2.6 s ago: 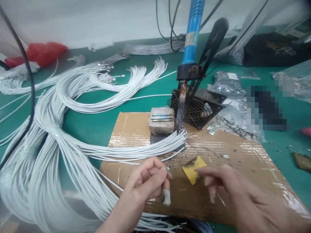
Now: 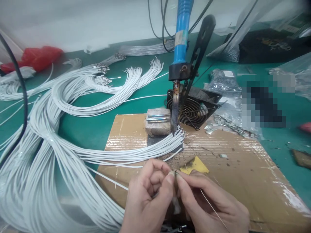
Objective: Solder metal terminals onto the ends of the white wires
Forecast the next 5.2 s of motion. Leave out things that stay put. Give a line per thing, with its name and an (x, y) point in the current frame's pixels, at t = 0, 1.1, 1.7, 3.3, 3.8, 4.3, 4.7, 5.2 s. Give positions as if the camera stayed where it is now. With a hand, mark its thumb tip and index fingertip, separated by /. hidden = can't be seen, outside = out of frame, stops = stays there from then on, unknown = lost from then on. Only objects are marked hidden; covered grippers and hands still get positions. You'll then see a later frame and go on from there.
white wire: (163, 183) (163, 185) (163, 177) (160, 169) (158, 157) (158, 152) (158, 147) (158, 143)
thin solder wire: hidden (201, 155) (215, 157) hidden hidden hidden (206, 155) (209, 152)
small metal terminal: (224, 156) hidden (216, 161) (180, 159) (175, 145) (173, 140) (174, 138) (175, 136)
left hand: (182, 167)/(171, 178) (179, 175)/(171, 181) (178, 169)/(171, 176) (177, 160)/(173, 167) (172, 150)/(170, 153) (172, 145)/(170, 149) (172, 138)/(170, 143) (173, 135)/(169, 139)

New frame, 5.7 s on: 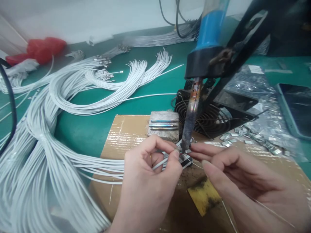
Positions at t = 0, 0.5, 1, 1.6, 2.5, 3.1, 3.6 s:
right hand: (199, 160)/(209, 182) (199, 158)/(208, 179) (199, 160)/(207, 179) (197, 158)/(206, 178) stops

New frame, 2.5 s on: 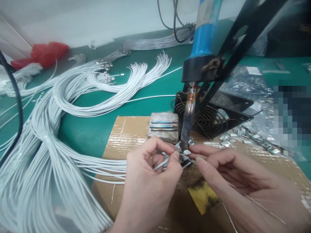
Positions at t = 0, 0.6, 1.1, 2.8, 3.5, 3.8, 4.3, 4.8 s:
white wire: (161, 165) (161, 166) (162, 166) (183, 232) stops
white wire: hidden hidden hidden hidden (179, 219) (176, 193) (176, 194) (176, 201)
thin solder wire: (241, 193) (240, 193) (239, 194) outside (283, 187) outside outside outside
small metal terminal: (185, 155) (185, 155) (185, 155) hidden outside stops
small metal terminal: hidden hidden hidden hidden (226, 142) (236, 162) (191, 184) (209, 167)
left hand: (180, 155)/(176, 158) (178, 155)/(176, 161) (179, 155)/(177, 162) (163, 194)/(174, 201) (192, 211)/(191, 224) (189, 187)/(191, 188) (195, 187)/(185, 201) (195, 191)/(186, 206)
right hand: (194, 157)/(203, 176) (195, 159)/(203, 174) (196, 160)/(203, 176) outside/(277, 168) (234, 150)/(228, 149) (232, 162)/(232, 161) (194, 186)/(191, 185) (212, 177)/(209, 178)

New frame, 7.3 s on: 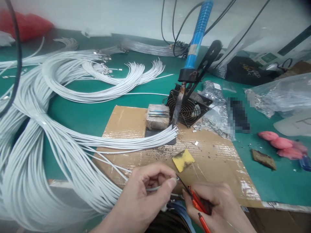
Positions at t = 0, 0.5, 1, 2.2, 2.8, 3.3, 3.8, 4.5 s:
white wire: (156, 188) (161, 177) (161, 171) (151, 147) (153, 138) (156, 145) (158, 150) (162, 159)
thin solder wire: hidden hidden (240, 177) (222, 166) (202, 161) (212, 168) (230, 175) (209, 173)
red-handled cutters: (195, 201) (224, 180) (250, 162) stops
yellow sponge: (183, 161) (183, 161) (183, 161) (180, 155) (171, 135) (176, 144) (181, 149) (181, 149)
left hand: (178, 178)/(179, 187) (174, 168)/(167, 177) (175, 164)/(170, 171) (167, 143)/(162, 145) (165, 135)/(170, 131) (168, 138)/(162, 134) (168, 143)/(165, 152) (177, 151)/(167, 163)

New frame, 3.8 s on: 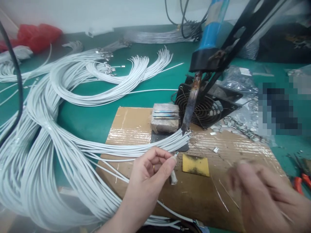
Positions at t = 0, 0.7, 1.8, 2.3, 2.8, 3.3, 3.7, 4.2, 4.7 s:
white wire: (165, 163) (170, 179) (167, 186) (163, 187) (165, 184) (166, 169) (163, 171) stops
thin solder wire: (275, 207) (244, 215) (247, 205) (224, 214) (236, 209) (265, 184) (253, 194) (231, 200) (230, 204)
small metal terminal: (216, 150) (216, 150) (216, 150) (216, 150) (216, 150) (215, 148) (210, 155) (186, 167) (197, 165)
left hand: (177, 155)/(173, 165) (189, 170)/(176, 183) (187, 179)/(184, 194) (186, 173)/(179, 177) (190, 176)/(184, 181) (183, 158)/(177, 168) (185, 161)/(179, 166) (185, 162)/(181, 168) (185, 162)/(181, 169)
right hand: (237, 166)/(240, 189) (184, 174)/(180, 171) (193, 180)/(194, 196) (190, 179)/(187, 187) (187, 170)/(192, 192) (214, 149)/(218, 149) (210, 161)/(210, 156) (191, 177)/(185, 170) (206, 184)/(199, 169)

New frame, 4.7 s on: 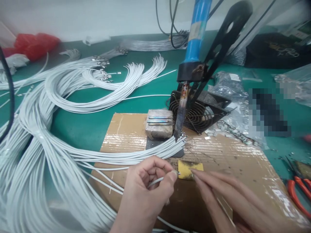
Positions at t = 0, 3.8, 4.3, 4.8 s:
white wire: (157, 181) (158, 149) stops
thin solder wire: (225, 212) (193, 154) stops
small metal terminal: (191, 172) (177, 142) stops
left hand: (178, 170)/(175, 177) (173, 142)/(173, 145) stops
right hand: (201, 191)/(194, 176) (192, 148)/(197, 165) unknown

